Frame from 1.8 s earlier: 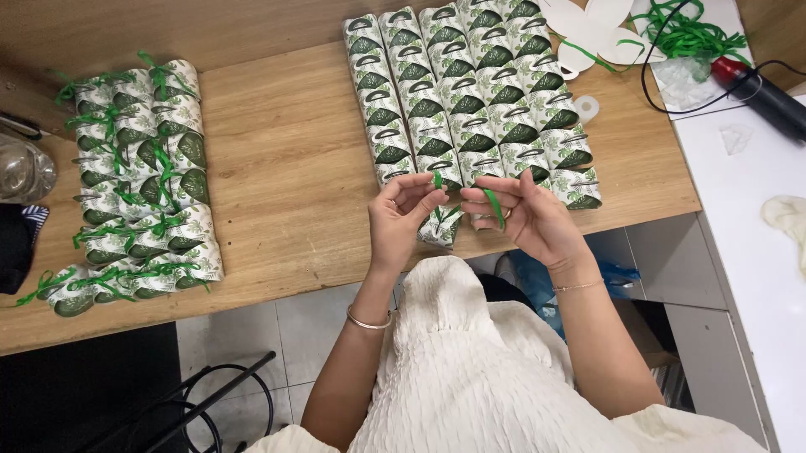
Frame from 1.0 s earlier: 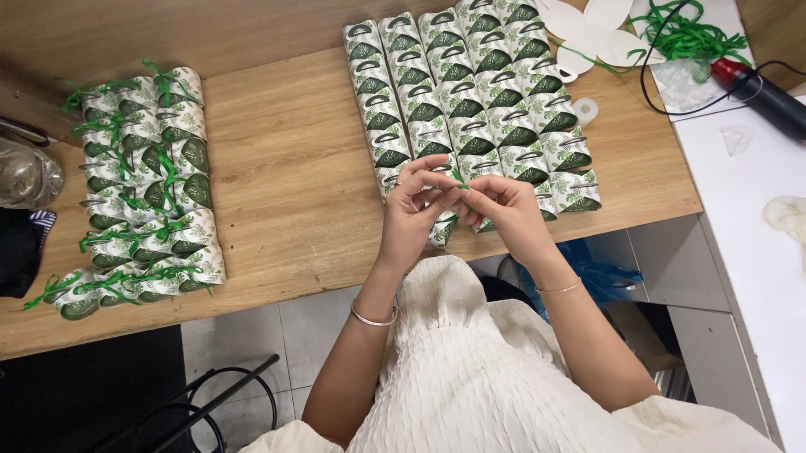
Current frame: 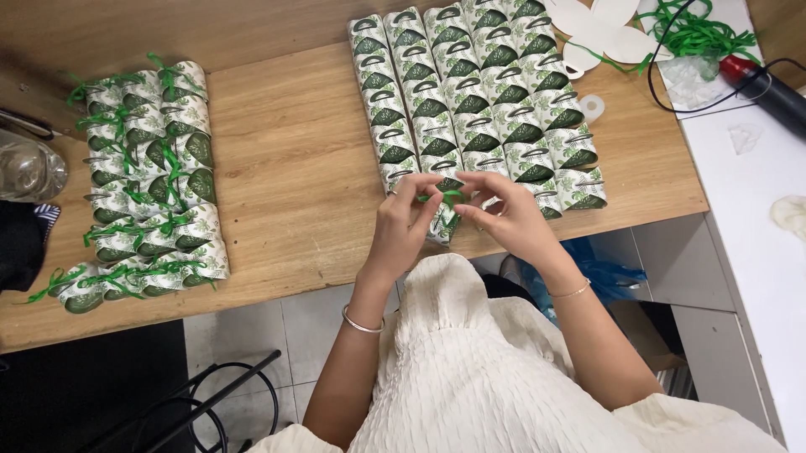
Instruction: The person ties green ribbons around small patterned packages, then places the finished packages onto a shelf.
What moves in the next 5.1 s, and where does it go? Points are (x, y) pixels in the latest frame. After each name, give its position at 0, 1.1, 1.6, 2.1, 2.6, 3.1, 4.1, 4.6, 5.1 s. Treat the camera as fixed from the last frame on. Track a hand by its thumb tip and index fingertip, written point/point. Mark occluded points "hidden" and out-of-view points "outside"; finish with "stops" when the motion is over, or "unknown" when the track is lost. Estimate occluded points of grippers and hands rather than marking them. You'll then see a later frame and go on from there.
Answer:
green and white patterned package: (441, 223) (438, 226) (423, 220) (420, 221) (418, 228) (431, 237) stops
green ribbon: (446, 196) (435, 223) (418, 219) (420, 222) (420, 227) (427, 223) (435, 221) (434, 221) (427, 226)
left hand: (439, 196)/(437, 180) (327, 208)/(318, 209) (363, 226)/(341, 206) (410, 225)/(406, 225) (407, 231)/(399, 238) (420, 211)/(432, 206) (433, 226)/(430, 222) (433, 228)/(429, 224) (428, 223)/(419, 218)
right hand: (459, 206)/(456, 186) (564, 238)/(563, 244) (519, 229)/(535, 197) (439, 230)/(443, 222) (436, 228)/(439, 228) (454, 213)/(447, 216) (442, 225)/(446, 220) (444, 223)/(450, 219) (434, 235)/(441, 218)

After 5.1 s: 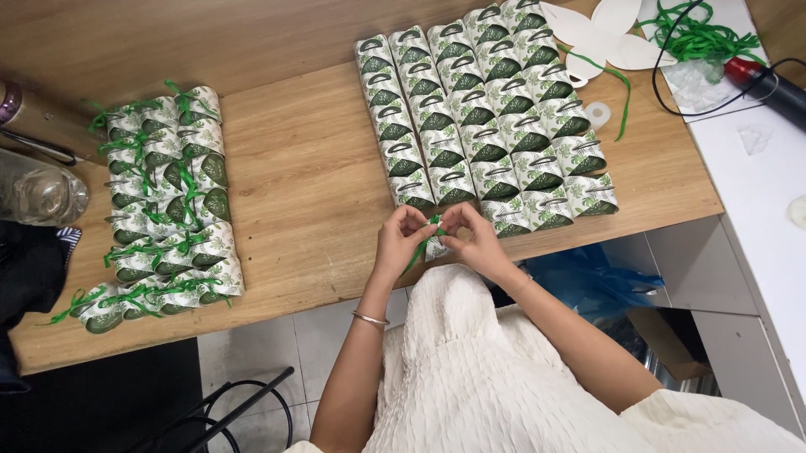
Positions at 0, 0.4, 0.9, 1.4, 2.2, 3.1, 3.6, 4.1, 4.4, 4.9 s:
green and white patterned package: (436, 243) (439, 243) (437, 238) (439, 235) (442, 237) outside outside outside outside hidden
green ribbon: (433, 230) (441, 235) (438, 236) (441, 233) (442, 240) outside hidden hidden hidden hidden
left hand: (434, 227)/(425, 223) (437, 232)/(432, 230) (437, 228)/(440, 231) (419, 211)/(411, 210) (436, 251)/(441, 226) (395, 180)/(379, 165) unknown
right hand: (440, 239)/(446, 221) (448, 236)/(451, 220) (443, 238)/(444, 237) (463, 254)/(471, 255) (444, 255)/(457, 238) outside outside outside outside outside

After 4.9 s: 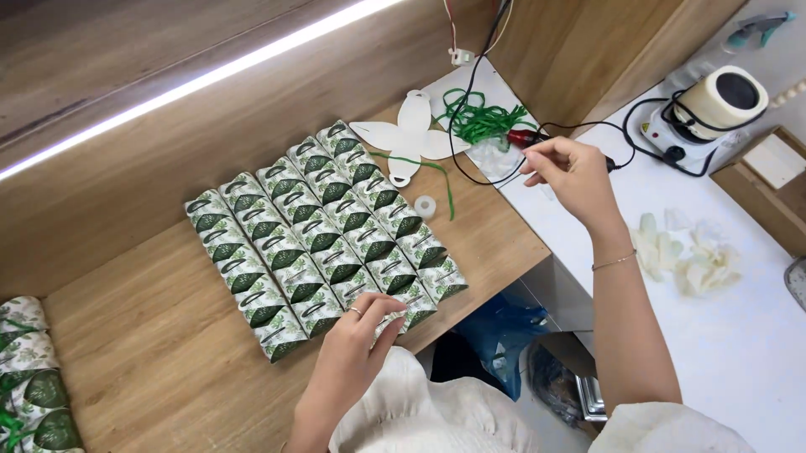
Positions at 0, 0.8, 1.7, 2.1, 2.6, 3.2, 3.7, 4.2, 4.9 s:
green and white patterned package: (382, 320) (382, 320) (379, 335) (364, 355) (358, 360) (353, 366) (338, 377) stops
green ribbon: hidden hidden hidden (405, 287) (378, 363) (364, 368) (378, 349) (335, 331) (345, 335)
left hand: (399, 324)/(398, 311) (458, 289)/(447, 279) (380, 336)/(372, 326) (365, 358)/(357, 367) (348, 369)/(351, 367) (335, 379)/(329, 381) (309, 360)/(302, 347) (316, 351)/(317, 345) (334, 355)/(330, 340)
right hand: (529, 155)/(525, 156) (477, 129)/(478, 125) unknown

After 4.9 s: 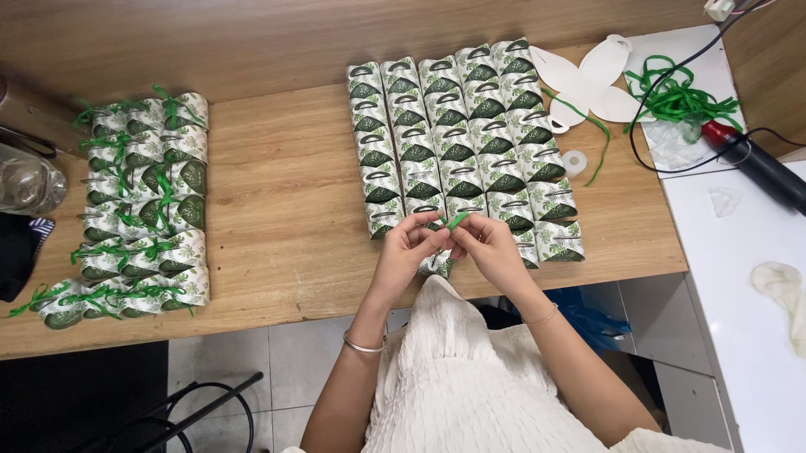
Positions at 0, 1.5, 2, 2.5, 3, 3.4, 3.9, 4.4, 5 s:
green ribbon: (455, 221) (432, 232) (440, 259) (442, 253) (437, 252) (445, 247) (441, 242) (440, 250) (439, 251)
left hand: (441, 232)/(441, 219) (390, 225)/(394, 230) (353, 258)/(355, 262) (420, 262)/(407, 237) (424, 262)/(418, 264) (435, 243)/(438, 242) (434, 246)/(431, 241) stops
right hand: (455, 229)/(449, 234) (491, 236)/(487, 233) (545, 255)/(540, 261) (477, 260)/(475, 236) (453, 253)/(457, 257) (461, 237)/(451, 238) (446, 247)/(444, 238) (443, 251)/(441, 245) (444, 252)/(448, 239)

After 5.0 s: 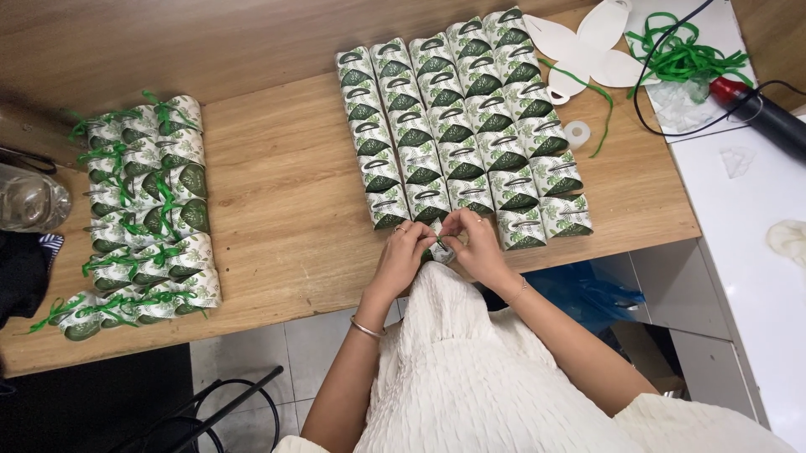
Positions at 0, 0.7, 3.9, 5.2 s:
left hand: (433, 239)/(430, 235) (436, 235)/(439, 239) (482, 170)/(491, 202) (668, 286)/(657, 284)
right hand: (444, 239)/(447, 226) (446, 245)/(450, 245) outside outside

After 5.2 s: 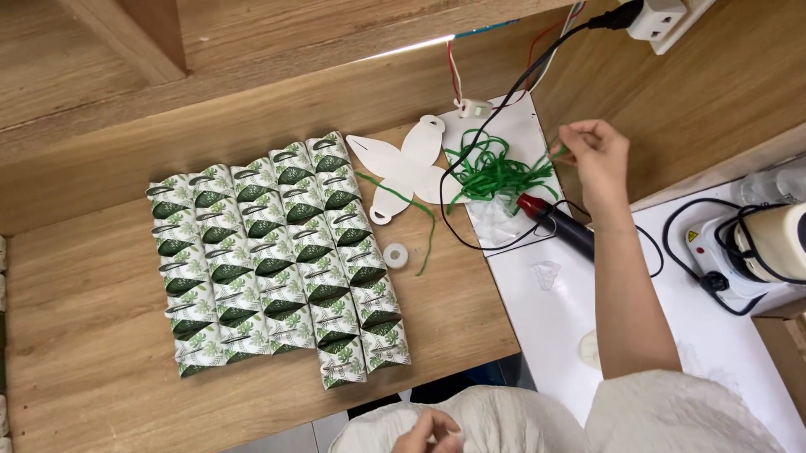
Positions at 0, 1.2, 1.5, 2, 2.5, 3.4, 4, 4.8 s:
green and white patterned package: (343, 362) (316, 385) (330, 384) (293, 399) (280, 400) (269, 404) (226, 434) (190, 450)
green ribbon: (544, 164) (359, 426) (387, 389) (323, 380) (314, 396) (276, 423) (218, 438) (193, 398)
left hand: (454, 435)/(448, 429) (299, 438)/(307, 417) (307, 403)/(304, 392) (264, 433)/(259, 430) (262, 433)/(259, 429) (250, 423)/(249, 418) (99, 448)/(107, 449) (172, 408)/(182, 397)
right hand: (564, 128)/(564, 131) (420, 390)/(413, 391) (449, 394)/(451, 387) (283, 408)/(289, 402) (280, 415)/(282, 411) (275, 415)/(276, 397) (293, 414)/(291, 408) (218, 395)/(210, 390)

